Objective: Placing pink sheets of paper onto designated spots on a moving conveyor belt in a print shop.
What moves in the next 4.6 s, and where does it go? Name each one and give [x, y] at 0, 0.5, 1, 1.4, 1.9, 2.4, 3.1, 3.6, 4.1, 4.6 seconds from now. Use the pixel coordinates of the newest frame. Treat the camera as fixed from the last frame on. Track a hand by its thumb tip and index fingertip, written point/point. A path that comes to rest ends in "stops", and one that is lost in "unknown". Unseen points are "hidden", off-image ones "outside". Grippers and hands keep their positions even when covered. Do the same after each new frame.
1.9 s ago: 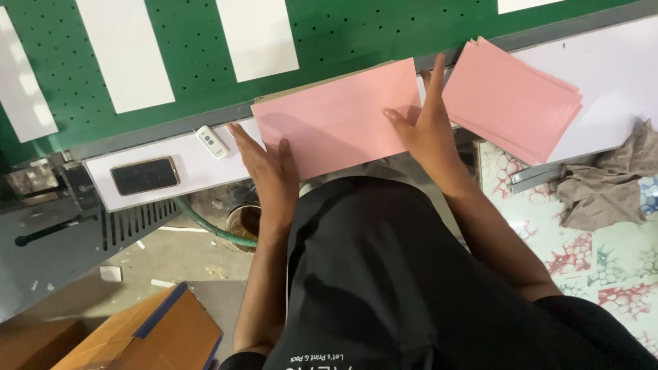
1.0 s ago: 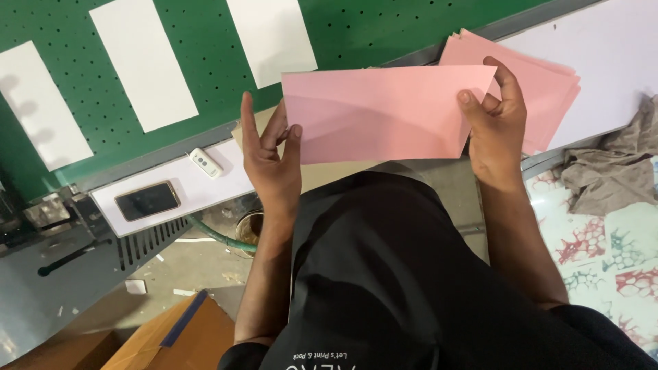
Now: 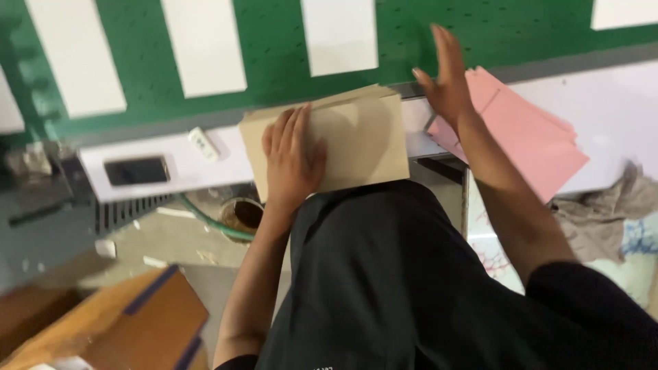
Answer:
pink paper sheet with white back: [339, 36] [177, 79] outside [276, 115] [314, 138] [310, 136] [316, 128] stops
left hand: [320, 144]/[301, 107] [266, 151]/[243, 125] [232, 124]/[213, 113] [250, 127]/[252, 119] [274, 165]/[266, 159] [270, 166]/[260, 156] [266, 160]/[258, 149] [267, 158]/[252, 146] [309, 167]/[279, 128] [274, 158]/[223, 123]
right hand: [416, 73]/[435, 27] [263, 92]/[225, 72] [189, 44]/[197, 26] [416, 98]/[418, 94] [401, 144]/[411, 146] [402, 140]/[412, 140] [395, 135]/[406, 135] [394, 136]/[407, 134] [364, 139]/[385, 96] [370, 127]/[429, 81]

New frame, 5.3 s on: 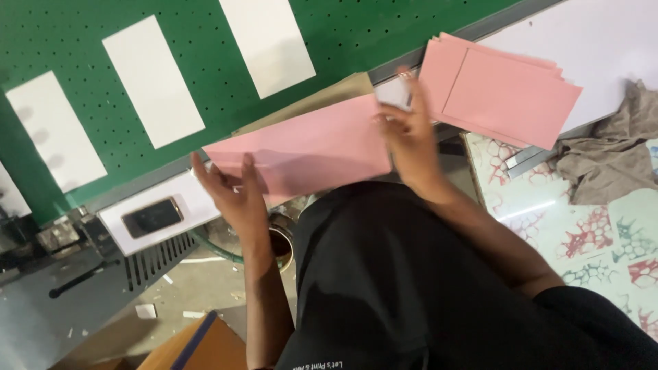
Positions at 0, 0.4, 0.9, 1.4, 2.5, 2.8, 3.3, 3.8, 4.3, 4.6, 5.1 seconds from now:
pink paper sheet with white back: [303, 151] [501, 88] [488, 106] stops
pink paper sheet with white back: [267, 43] [267, 43] [267, 43] [247, 35] [294, 163] [293, 166] [290, 166] [293, 161] [294, 161] [276, 168] [291, 158]
left hand: [258, 163]/[195, 155] [287, 149]/[261, 126] [282, 159]/[257, 140] [264, 158]/[238, 141] [269, 201]/[258, 199] [271, 202]/[259, 197] [270, 204]/[256, 200] [268, 202]/[254, 196] [266, 201]/[248, 192] [286, 193]/[231, 175] [272, 186]/[219, 173]
right hand: [378, 119]/[411, 71] [573, 91]/[633, 69] [344, 77]/[326, 45] [282, 40]/[302, 32] [376, 141]/[386, 136] [376, 144]/[382, 139] [374, 144]/[379, 136] [375, 139]/[385, 133] [376, 142]/[385, 135] [340, 146]/[359, 104] [355, 133]/[400, 79]

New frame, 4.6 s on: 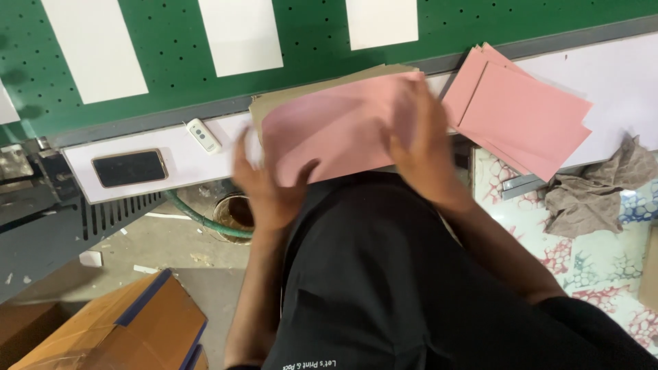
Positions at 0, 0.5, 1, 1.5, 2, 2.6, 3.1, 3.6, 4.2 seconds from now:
pink paper sheet with white back: [341, 125] [354, 120] [474, 100] [579, 110] [520, 146] stops
pink paper sheet with white back: [382, 23] [382, 23] [382, 23] [382, 23] outside [499, 72] [350, 161] [343, 153] [337, 152]
left hand: [315, 159]/[267, 126] [298, 149]/[245, 123] [344, 139]/[290, 92] [342, 132]/[320, 99] [335, 123]/[317, 97] [336, 98]/[323, 83] [286, 170]/[275, 173] [279, 170]/[267, 167] [272, 170]/[260, 161]
right hand: [383, 122]/[424, 79] [399, 112]/[461, 65] [528, 94]/[580, 67] [585, 111]/[643, 99] [518, 2]/outside [585, 74]/[562, 79] [425, 134]/[432, 138] [417, 132]/[428, 130] [409, 135]/[423, 130]

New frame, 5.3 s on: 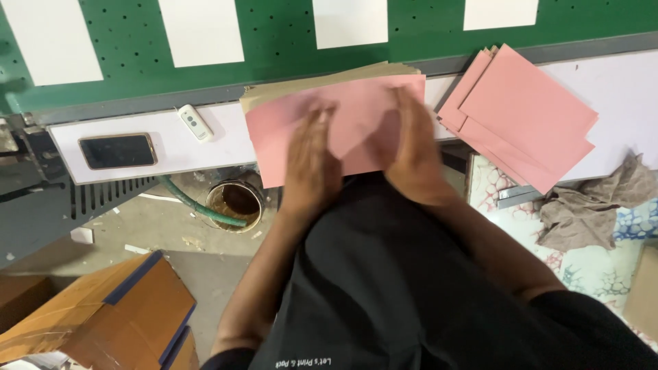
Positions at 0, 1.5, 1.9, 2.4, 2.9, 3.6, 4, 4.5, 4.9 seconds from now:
pink paper sheet with white back: [339, 128] [419, 106] [469, 105] [528, 116] stops
pink paper sheet with white back: [351, 23] [351, 23] [351, 23] [351, 23] outside [335, 113] [321, 120] [317, 118] [316, 117]
left hand: [321, 150]/[321, 111] [321, 94]/[297, 62] [290, 101]/[264, 84] [278, 114]/[230, 79] [279, 106]/[242, 71] [253, 142]/[243, 140] [252, 150]/[241, 144] stops
right hand: [363, 133]/[401, 84] [503, 101]/[528, 69] [551, 105]/[593, 85] [503, 70]/[560, 39] outside [399, 109]/[404, 109] [391, 117]/[405, 115] [391, 115]/[408, 116] [385, 117]/[402, 114]

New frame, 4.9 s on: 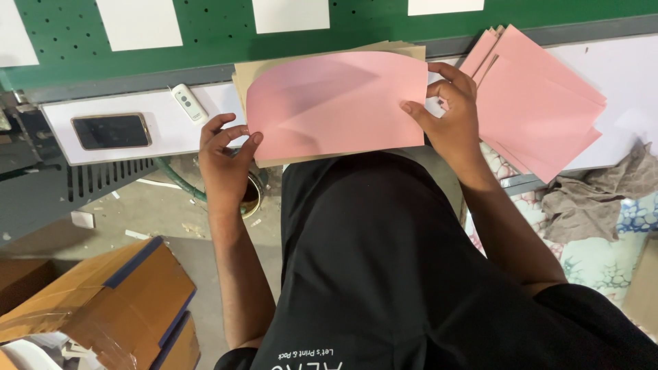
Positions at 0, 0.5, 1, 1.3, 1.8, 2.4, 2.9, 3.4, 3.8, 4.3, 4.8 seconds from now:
pink paper sheet with white back: [337, 106] [345, 101] [404, 102] [418, 96] [551, 106] [530, 104] stops
pink paper sheet with white back: [291, 15] [291, 15] [291, 15] [291, 15] [291, 15] [291, 15] [291, 15] [353, 16] [476, 16] [314, 120] [320, 118]
left hand: [260, 137]/[251, 132] [310, 131]/[302, 98] [309, 107]/[262, 72] [321, 107]/[277, 72] [307, 106]/[277, 75] [303, 103]/[291, 73] [313, 97]/[303, 66] [319, 89]/[310, 60] [349, 35]/[350, 17] [254, 145]/[245, 141] [260, 145]/[247, 137]
right hand: [401, 107]/[418, 105] [358, 127]/[388, 70] [502, 85]/[565, 52] [453, 104]/[510, 66] [529, 96]/[579, 83] [416, 11]/outside [451, 5]/outside unknown

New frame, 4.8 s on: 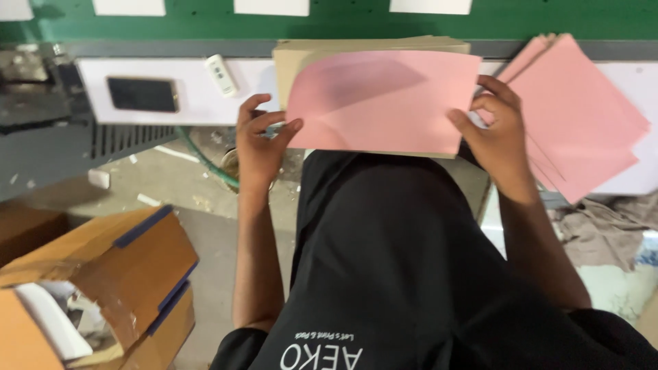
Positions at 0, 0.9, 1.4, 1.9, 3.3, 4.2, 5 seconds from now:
pink paper sheet with white back: [380, 103] [387, 97] [408, 96] [437, 98] [588, 134] stops
pink paper sheet with white back: [271, 7] [271, 7] [271, 7] [271, 7] outside [396, 115] [392, 111]
left hand: [302, 125]/[290, 116] [318, 125]/[302, 86] [353, 116]/[312, 68] [346, 98]/[322, 56] [340, 110]/[324, 72] [307, 137]/[303, 133] [304, 138]/[300, 130]
right hand: [450, 114]/[463, 114] [413, 116]/[460, 70] [445, 98]/[526, 58] [501, 89]/[581, 65] outside [460, 123]/[465, 117] [456, 115]/[466, 117]

